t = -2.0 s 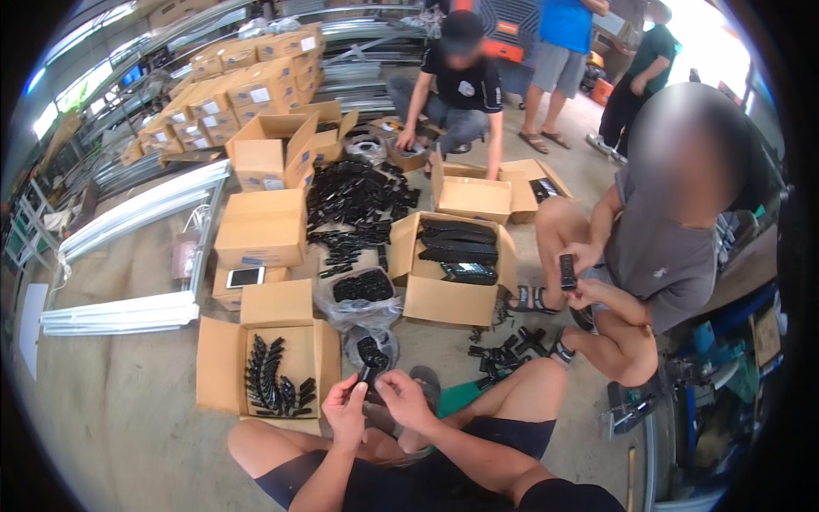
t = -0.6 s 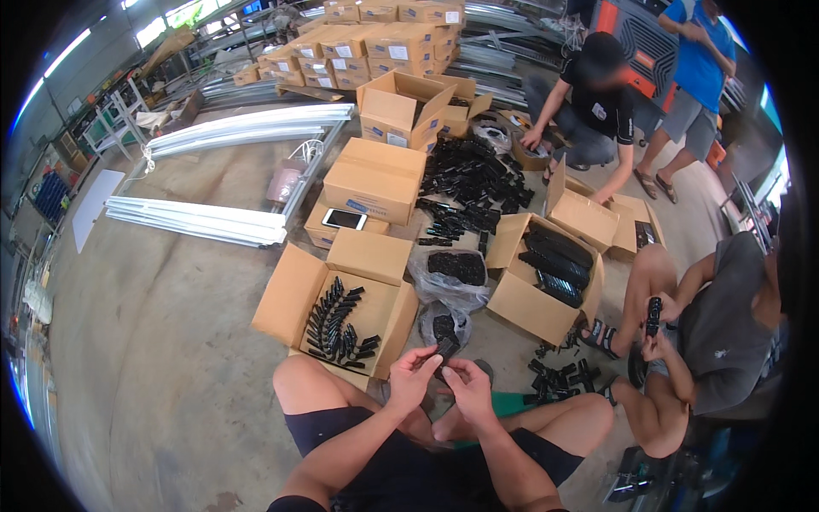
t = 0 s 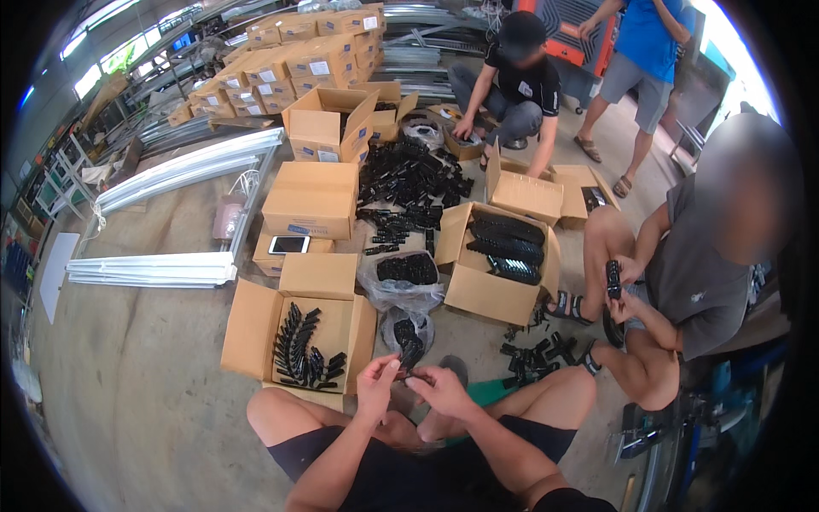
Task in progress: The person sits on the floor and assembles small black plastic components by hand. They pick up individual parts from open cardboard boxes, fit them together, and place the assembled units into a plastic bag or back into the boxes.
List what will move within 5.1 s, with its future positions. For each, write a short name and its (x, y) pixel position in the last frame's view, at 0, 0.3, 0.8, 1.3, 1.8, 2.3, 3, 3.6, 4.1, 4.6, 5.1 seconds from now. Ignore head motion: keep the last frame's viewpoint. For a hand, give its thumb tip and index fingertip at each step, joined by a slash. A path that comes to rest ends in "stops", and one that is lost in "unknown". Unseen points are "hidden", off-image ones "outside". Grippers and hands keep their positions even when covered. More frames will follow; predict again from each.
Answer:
black assembled pipe joint: (404, 369) (466, 333) (551, 354) hidden hidden hidden hidden hidden hidden hidden hidden
black T-shaped joint half: hidden hidden hidden (499, 266) (495, 269) (496, 279) (413, 355) (419, 376) (416, 377) (418, 382) (399, 392)
black T-shaped joint half: hidden hidden hidden hidden hidden (314, 301) (397, 364) (398, 366) (402, 367) (408, 371) (390, 378)
left hand: (395, 363)/(398, 354) (391, 370)/(397, 364) (416, 382)/(421, 384) (421, 385)/(425, 387) (371, 334)/(369, 338) (313, 302)/(310, 306) (392, 353)/(408, 353) (402, 369)/(409, 358) (402, 370)/(408, 362) (406, 374)/(412, 366) (388, 382)/(394, 372)
right hand: (410, 381)/(409, 376) (469, 349)/(470, 345) (551, 354)/(559, 345) (507, 272)/(507, 272) (500, 266)/(497, 263) (498, 277)/(500, 280) (419, 363)/(419, 350) (423, 384)/(418, 367) (422, 386)/(417, 370) (420, 392)/(417, 373) (401, 402)/(398, 381)

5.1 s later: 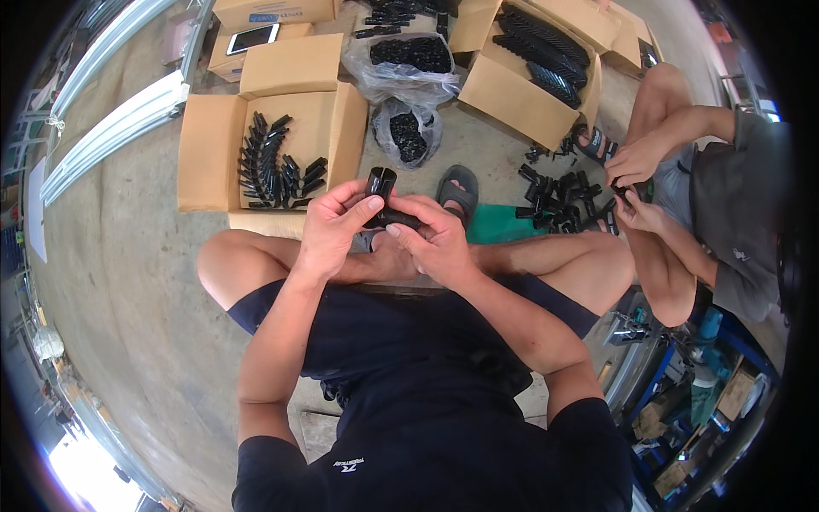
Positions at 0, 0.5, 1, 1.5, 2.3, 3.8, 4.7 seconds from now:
black T-shaped joint half: (390, 215) (382, 180) (399, 173) (387, 158) (420, 212) (426, 195) (422, 190)
black T-shaped joint half: (379, 193) (377, 167) (401, 167) (387, 152) (416, 208) (427, 188) (424, 183)
small black screw: hidden hidden hidden (401, 63) (419, 161) hidden hidden
left hand: (376, 200)/(384, 184) (387, 175)/(381, 160) (409, 181)/(395, 157) (395, 163)/(380, 144) (435, 219)/(427, 190) (422, 211)/(415, 183) (416, 209)/(412, 182)
right hand: (393, 229)/(389, 198) (440, 109)/(441, 108) (418, 59)/(423, 59) (403, 65)/(405, 60) (426, 163)/(436, 147) (446, 210)/(435, 197) (431, 205)/(429, 195)

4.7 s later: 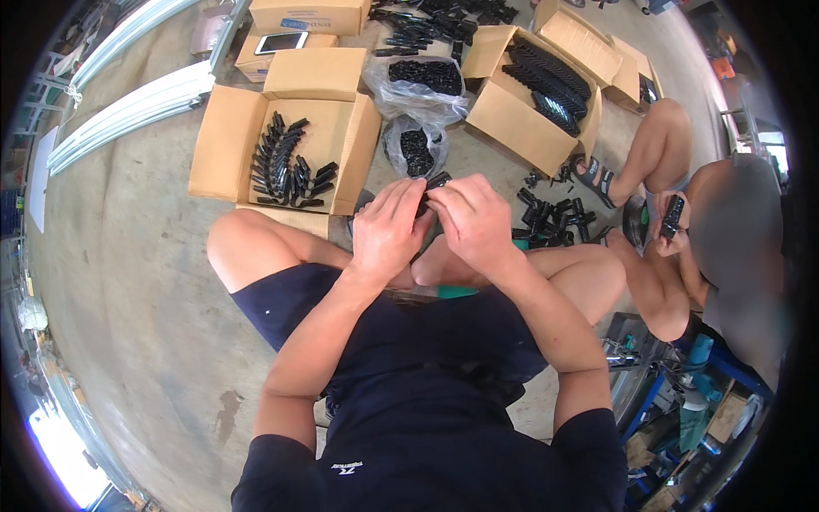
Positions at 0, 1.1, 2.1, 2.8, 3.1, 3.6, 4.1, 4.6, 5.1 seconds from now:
black T-shaped joint half: (431, 192) (429, 212) (387, 189) (358, 162) (372, 156) (376, 159) (419, 201) (411, 194) (402, 189)
black T-shaped joint half: (434, 186) (431, 183) (381, 158) (355, 138) (368, 133) (371, 138) (409, 171) stops
left hand: (423, 211)/(423, 183) (427, 202)/(423, 171) (375, 160)/(378, 146) (338, 136)/(351, 136) (353, 130)/(364, 131) (365, 139)/(374, 136) (396, 177)/(399, 159) (398, 191)/(393, 170) (399, 190)/(393, 167)
right hand: (438, 206)/(438, 196) (442, 188)/(437, 167) (455, 136)/(446, 138) (398, 158)/(400, 157) (396, 159)/(398, 159) (433, 141)/(428, 135) (442, 182)/(439, 171) (423, 187)/(420, 182) (415, 186)/(409, 183)

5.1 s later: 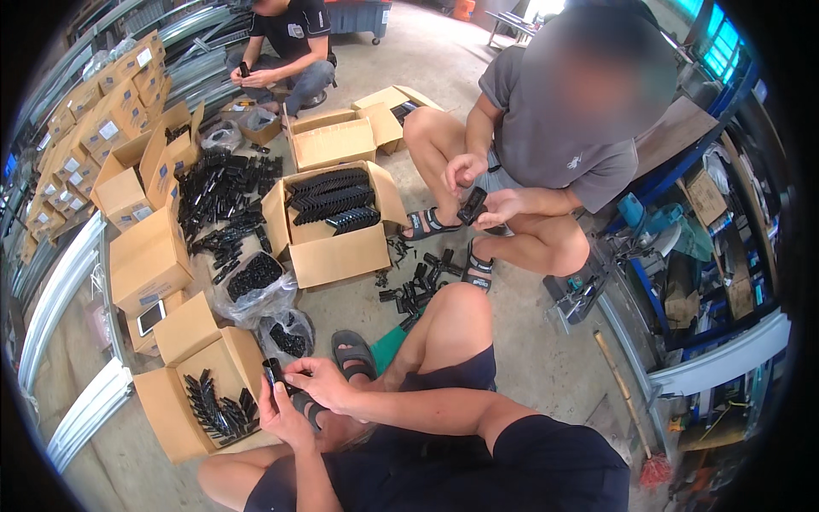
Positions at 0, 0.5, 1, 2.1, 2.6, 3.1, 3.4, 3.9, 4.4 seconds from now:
black T-shaped joint half: (282, 383) (280, 385) (284, 382) (292, 380) (296, 380) (286, 379) (288, 377) (298, 377) (288, 379)
right hand: (287, 375)/(285, 374) (287, 377)/(284, 379) (287, 375)/(287, 375) (292, 373)/(292, 371) (297, 371)/(299, 369) (291, 375)/(294, 374) (294, 370)/(299, 371) (306, 344)/(302, 352) (304, 386)/(289, 365)

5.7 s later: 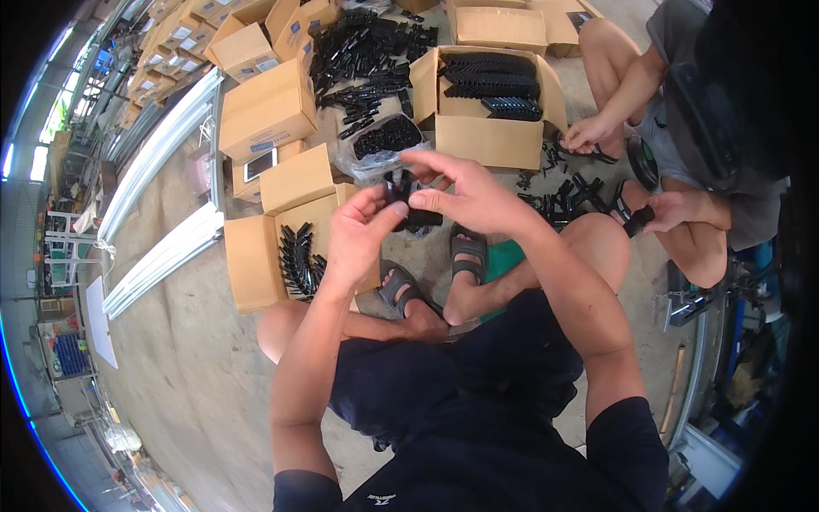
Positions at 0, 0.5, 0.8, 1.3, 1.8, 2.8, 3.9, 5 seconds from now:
black T-shaped joint half: (415, 212) (443, 186) (455, 165) (441, 187) (444, 190) (443, 192) (431, 188) (339, 156)
black T-shaped joint half: (394, 195) (422, 171) (445, 156) (421, 171) (429, 174) (435, 177) (427, 183) (338, 153)
left hand: (401, 209)/(401, 191) (423, 173)/(428, 169) (376, 154)/(401, 157) (428, 174)/(434, 171) (435, 185)/(436, 169) (441, 191)/(442, 178) (427, 196)/(424, 171) (341, 165)/(330, 146)
right hand: (413, 205)/(406, 170) (444, 197)/(440, 185) (459, 175)/(454, 174) (443, 196)/(440, 182) (452, 202)/(449, 183) (452, 206)/(449, 187) (443, 196)/(439, 167) (395, 145)/(397, 146)

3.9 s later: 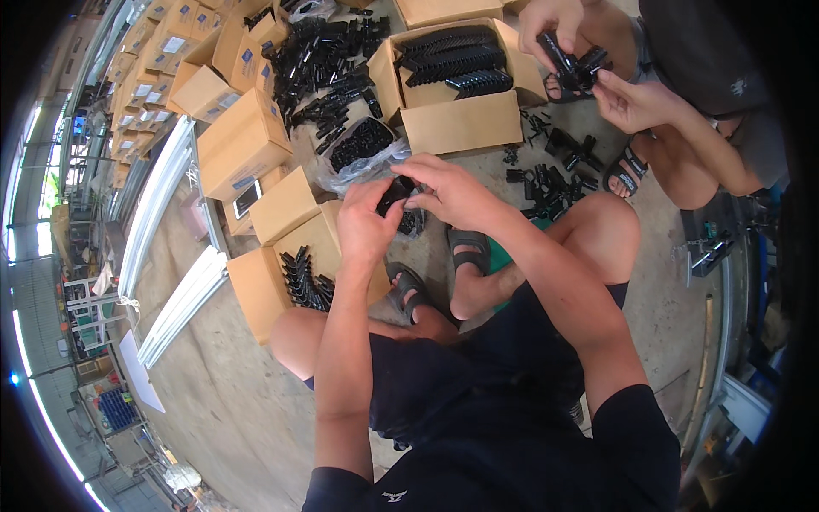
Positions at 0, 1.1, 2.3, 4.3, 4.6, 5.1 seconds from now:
black T-shaped joint half: (399, 196) (301, 187) (392, 164) (370, 178) stops
black T-shaped joint half: (394, 192) (300, 184) (389, 160) (369, 176) (368, 173) (348, 155)
left hand: (399, 204)/(389, 179) (306, 194)/(291, 178) (395, 178)/(379, 155) (384, 180)/(370, 168) (383, 178)/(373, 166) (345, 165)/(354, 150)
right hand: (413, 202)/(402, 173) (372, 149)/(373, 148) (410, 124)/(406, 118) (382, 170)/(380, 165) (390, 154)/(383, 147) (373, 186)/(366, 155)

